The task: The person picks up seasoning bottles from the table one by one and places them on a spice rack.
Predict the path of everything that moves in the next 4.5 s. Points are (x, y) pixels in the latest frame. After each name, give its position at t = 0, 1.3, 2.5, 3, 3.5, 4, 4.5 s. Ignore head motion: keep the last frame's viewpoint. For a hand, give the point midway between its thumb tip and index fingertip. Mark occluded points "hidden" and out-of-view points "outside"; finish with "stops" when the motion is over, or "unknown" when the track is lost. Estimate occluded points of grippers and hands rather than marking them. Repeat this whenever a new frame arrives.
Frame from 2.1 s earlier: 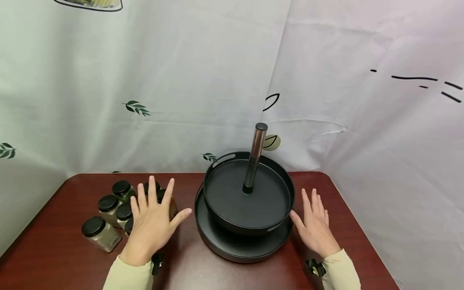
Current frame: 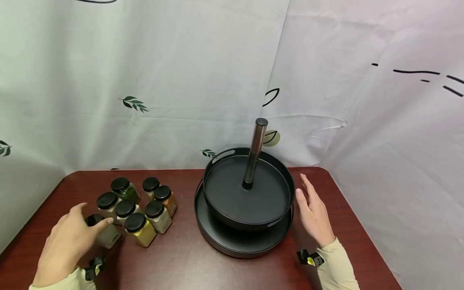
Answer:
black-lidded glass jar of white seasoning: (104, 232) (106, 229) (96, 223) (92, 216) (94, 209) (88, 201) (104, 192)
left hand: (88, 213) (95, 232) (80, 223) (69, 216) (70, 207) (61, 197) (83, 187)

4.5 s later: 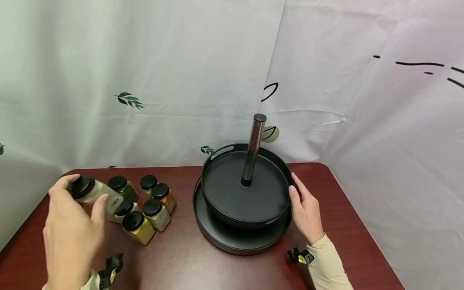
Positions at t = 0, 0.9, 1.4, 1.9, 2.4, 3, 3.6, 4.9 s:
black-lidded glass jar of white seasoning: (96, 193) (150, 168) (178, 154) (204, 152) (213, 159) (214, 162) stops
left hand: (78, 187) (138, 160) (170, 146) (199, 145) (209, 152) (214, 157) stops

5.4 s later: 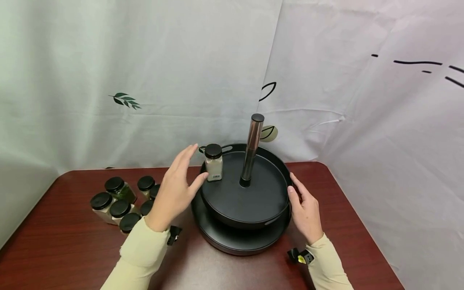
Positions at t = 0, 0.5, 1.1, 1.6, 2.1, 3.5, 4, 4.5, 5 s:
left hand: (198, 160) (168, 168) (138, 177) (107, 182) (90, 191) (96, 206) (96, 205) (92, 205) (90, 205)

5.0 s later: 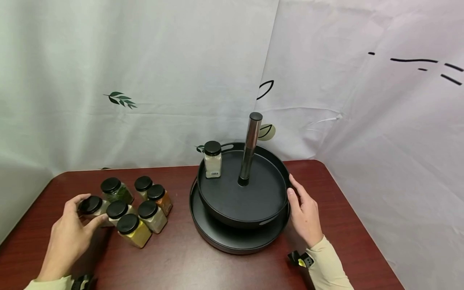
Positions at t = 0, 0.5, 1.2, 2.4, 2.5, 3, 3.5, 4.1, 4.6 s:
black-lidded glass jar of beige seasoning: (95, 209) (90, 206) (79, 195) (123, 176) (128, 175) (157, 173) (181, 174) (196, 173) (205, 176)
left hand: (86, 207) (77, 203) (60, 193) (107, 172) (114, 171) (146, 170) (174, 170) (190, 169) (201, 172)

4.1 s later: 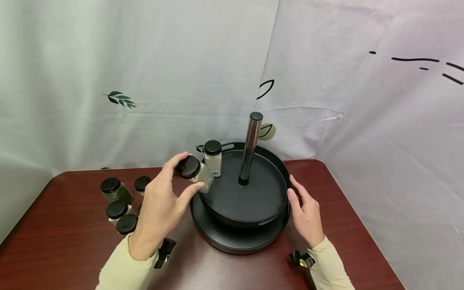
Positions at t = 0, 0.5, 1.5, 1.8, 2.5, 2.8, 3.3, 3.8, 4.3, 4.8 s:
black-lidded glass jar of beige seasoning: (196, 173) (205, 176) (212, 180) stops
left hand: (190, 169) (202, 172) (212, 176) (212, 175) (207, 176) (187, 175) (145, 175) (106, 174) (98, 191) (103, 204)

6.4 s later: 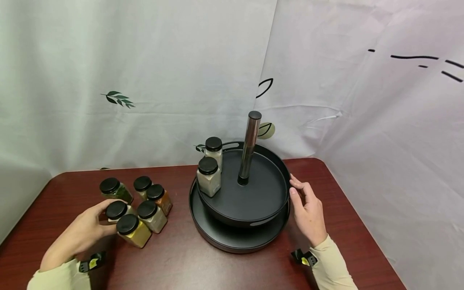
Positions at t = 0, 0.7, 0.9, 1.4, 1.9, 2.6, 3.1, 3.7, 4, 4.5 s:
black-lidded glass jar of cream seasoning: (119, 213) (117, 213) (115, 213) (112, 209) (108, 204) (110, 197) (119, 195) (141, 196) (153, 196) (175, 193)
left hand: (118, 217) (114, 218) (111, 216) (105, 208) (102, 205) (98, 197) (103, 192) (129, 191) (143, 192) (166, 188)

